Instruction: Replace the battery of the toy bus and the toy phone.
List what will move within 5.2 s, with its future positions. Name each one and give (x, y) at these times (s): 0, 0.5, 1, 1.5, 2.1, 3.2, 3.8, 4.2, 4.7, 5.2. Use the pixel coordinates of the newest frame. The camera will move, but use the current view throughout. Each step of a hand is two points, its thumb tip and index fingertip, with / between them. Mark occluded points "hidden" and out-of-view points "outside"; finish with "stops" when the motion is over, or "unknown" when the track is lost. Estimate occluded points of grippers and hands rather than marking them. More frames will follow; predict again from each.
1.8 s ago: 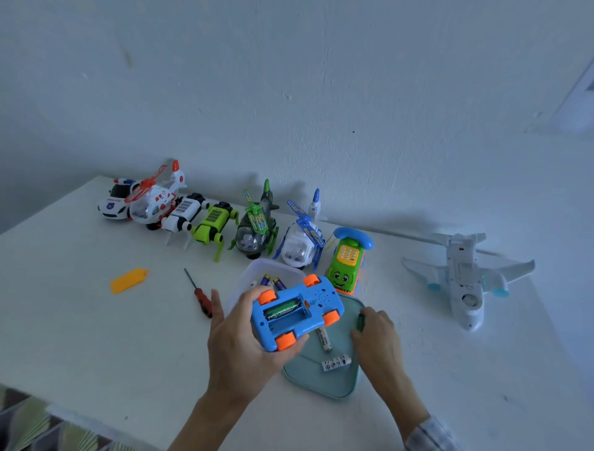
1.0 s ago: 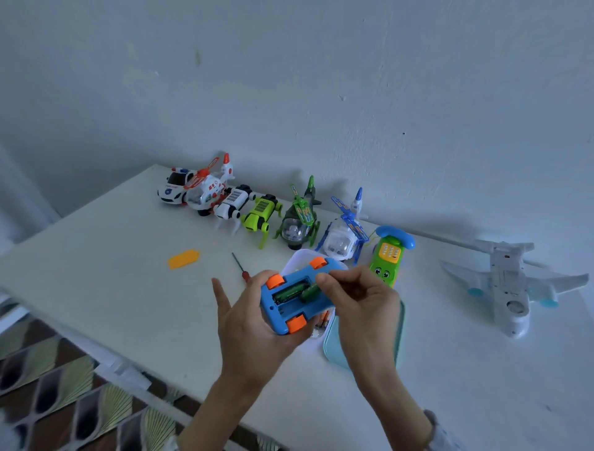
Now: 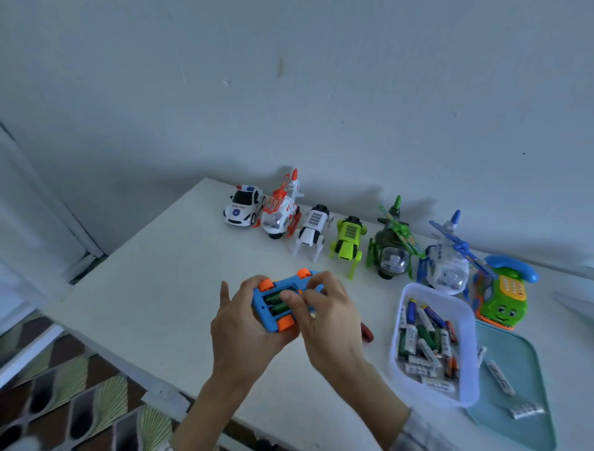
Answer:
yellow toy phone bus with blue underside: (284, 300) (228, 270) (255, 270) (275, 274) (271, 282) outside outside outside outside outside
green battery: (279, 308) (221, 276) (246, 271) (265, 276) (264, 283) hidden hidden hidden hidden hidden
yellow battery cover: (273, 293) (272, 293) (287, 298) (308, 290) (282, 272) outside outside outside outside outside
left hand: (309, 320)/(271, 284) (242, 284)/(211, 260) (258, 288)/(244, 256) (276, 293)/(262, 261) (283, 301)/(266, 267) outside outside outside outside outside
right hand: (286, 283)/(294, 309) (273, 310)/(270, 310) (292, 314)/(294, 316) (325, 300)/(323, 277) (297, 262)/(281, 246) outside outside outside outside outside

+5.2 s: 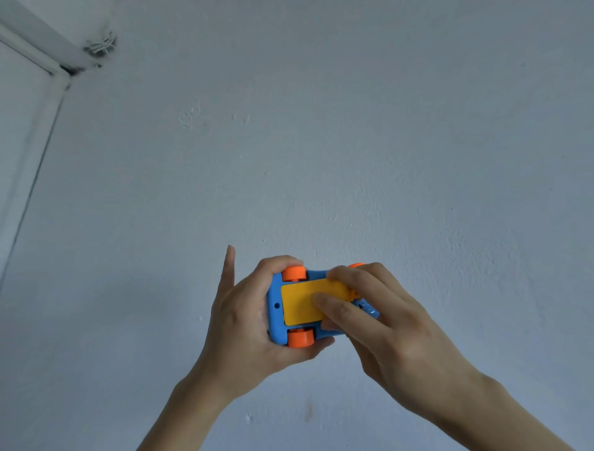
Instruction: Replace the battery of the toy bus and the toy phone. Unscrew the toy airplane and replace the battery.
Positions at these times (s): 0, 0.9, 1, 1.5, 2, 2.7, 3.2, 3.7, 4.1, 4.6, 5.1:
yellow toy phone bus with blue underside: (321, 304) (259, 355) (260, 366) (352, 406) outside outside outside outside outside outside outside
yellow battery cover: (312, 301) (238, 359) (238, 370) (335, 411) hidden hidden hidden hidden hidden hidden hidden
left hand: (339, 337)/(305, 261) (279, 401)/(239, 322) (277, 411)/(239, 331) outside/(333, 363) outside outside outside outside unknown
right hand: (338, 313)/(320, 294) (243, 376)/(270, 295) (241, 389)/(296, 284) (367, 425)/(365, 371) outside outside unknown

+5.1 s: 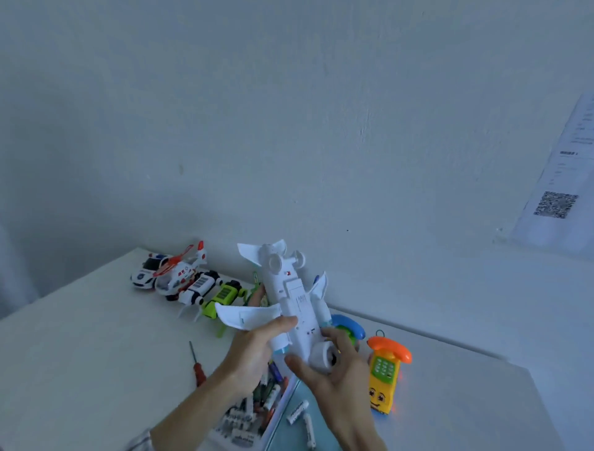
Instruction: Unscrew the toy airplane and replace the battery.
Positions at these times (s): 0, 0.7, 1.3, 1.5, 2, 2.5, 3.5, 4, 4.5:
white toy airplane: (295, 312) (118, 336) (120, 339) (126, 342) (127, 336) (126, 332) (126, 332) (128, 331) (131, 332)
red-handled screwdriver: (198, 368) (198, 368) (198, 368) (198, 368) (190, 332) (155, 308) (150, 306) (137, 305) (140, 304)
white battery cover: (299, 309) (125, 337) (126, 341) (135, 344) hidden hidden hidden hidden hidden
left hand: (299, 325)/(294, 288) (103, 346)/(116, 305) (87, 387)/(120, 349) (98, 380)/(126, 343) (127, 352)/(140, 341) (133, 340)/(153, 327) (134, 342)/(146, 333) stops
right hand: (285, 362)/(315, 334) (139, 363)/(149, 339) (133, 365)/(138, 330) (162, 367)/(185, 339) (173, 326)/(172, 322) (144, 284)/(146, 289) (132, 291)/(134, 286) (126, 289)/(123, 282) (131, 288)/(126, 278)

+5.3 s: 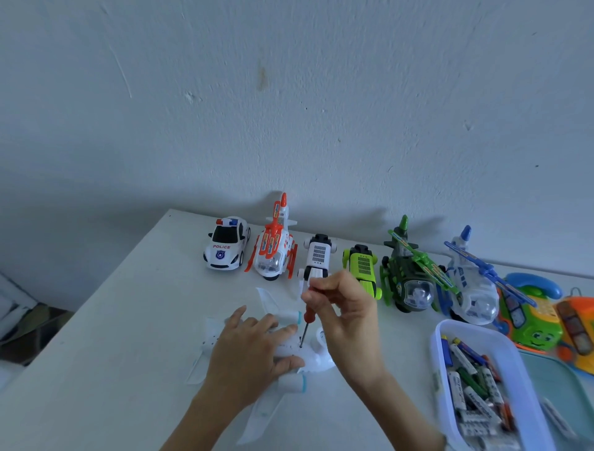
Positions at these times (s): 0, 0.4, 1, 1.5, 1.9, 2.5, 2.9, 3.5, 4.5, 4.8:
red-handled screwdriver: (309, 315) (319, 315) (290, 315) (312, 307) (327, 306) (325, 301) (325, 302) (321, 300) stops
left hand: (306, 350)/(288, 335) (306, 347)/(289, 336) (296, 356)/(281, 339) (301, 357)/(286, 335) (305, 347)/(288, 334) stops
right hand: (307, 292)/(311, 292) (321, 294)/(334, 294) (285, 289)/(274, 282) (313, 283)/(316, 275) (344, 281)/(342, 279) (324, 274)/(338, 270) (323, 273)/(340, 274) (321, 275)/(334, 274) (324, 280)/(337, 276) (309, 282)/(323, 269)

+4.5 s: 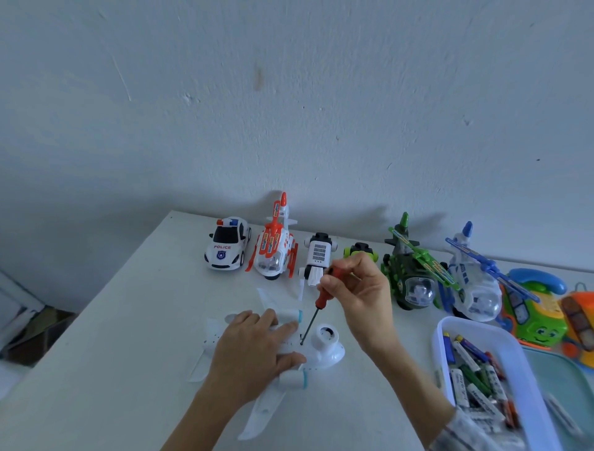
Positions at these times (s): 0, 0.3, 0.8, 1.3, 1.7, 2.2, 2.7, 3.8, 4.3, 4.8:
red-handled screwdriver: (321, 302) (317, 300) (311, 308) (316, 310) (318, 309) (315, 310) (310, 315) (319, 308) (302, 321) (306, 315)
left hand: (306, 346)/(290, 328) (307, 347)/(290, 329) (307, 350)/(290, 329) (308, 351)/(293, 330) (307, 347)/(292, 329) (307, 351)/(293, 328) (306, 353)/(292, 326) (307, 354)/(285, 330) (307, 362)/(281, 336) (306, 370)/(280, 336)
right hand: (323, 278)/(336, 274) (307, 280)/(322, 267) (295, 290)/(312, 277) (309, 283)/(320, 282) (310, 283)/(323, 286) (322, 286)/(321, 284) (306, 295)/(312, 285) (327, 285)/(331, 271) (302, 313)/(291, 304) (310, 302)/(300, 292)

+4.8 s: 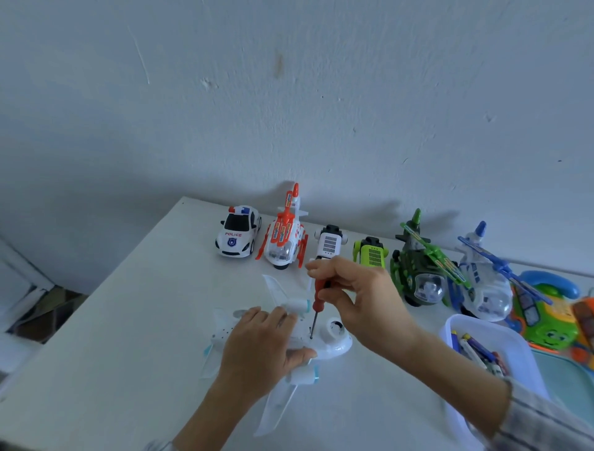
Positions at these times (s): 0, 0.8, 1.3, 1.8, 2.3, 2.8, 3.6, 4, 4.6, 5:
white toy airplane: (300, 337) (302, 328) (300, 331) (302, 331) (302, 333) (302, 344) (288, 351) (289, 350) (297, 352) (316, 358)
red-handled screwdriver: (318, 303) (353, 287) (344, 288) (358, 295) (355, 300) (364, 313) (327, 316) (333, 319) (370, 318) (340, 356)
white battery cover: hidden (299, 327) (298, 330) (300, 330) (302, 326) (278, 324) (234, 319) stops
left hand: (313, 357)/(288, 323) (317, 337)/(287, 326) (318, 339)/(288, 326) (319, 341)/(289, 324) (303, 352)/(294, 331) (316, 358)/(303, 341) (259, 315)/(252, 290) (292, 364)/(282, 335) (307, 371)/(291, 332) (324, 376)/(308, 340)
right hand: (322, 290)/(313, 280) (350, 269)/(361, 262) (342, 272)/(350, 263) (363, 279)/(376, 270) (354, 282)/(368, 274) (369, 299)/(383, 289) (313, 304)/(317, 292) (321, 309)/(332, 296) (372, 301)/(381, 303) (336, 360)/(329, 358)

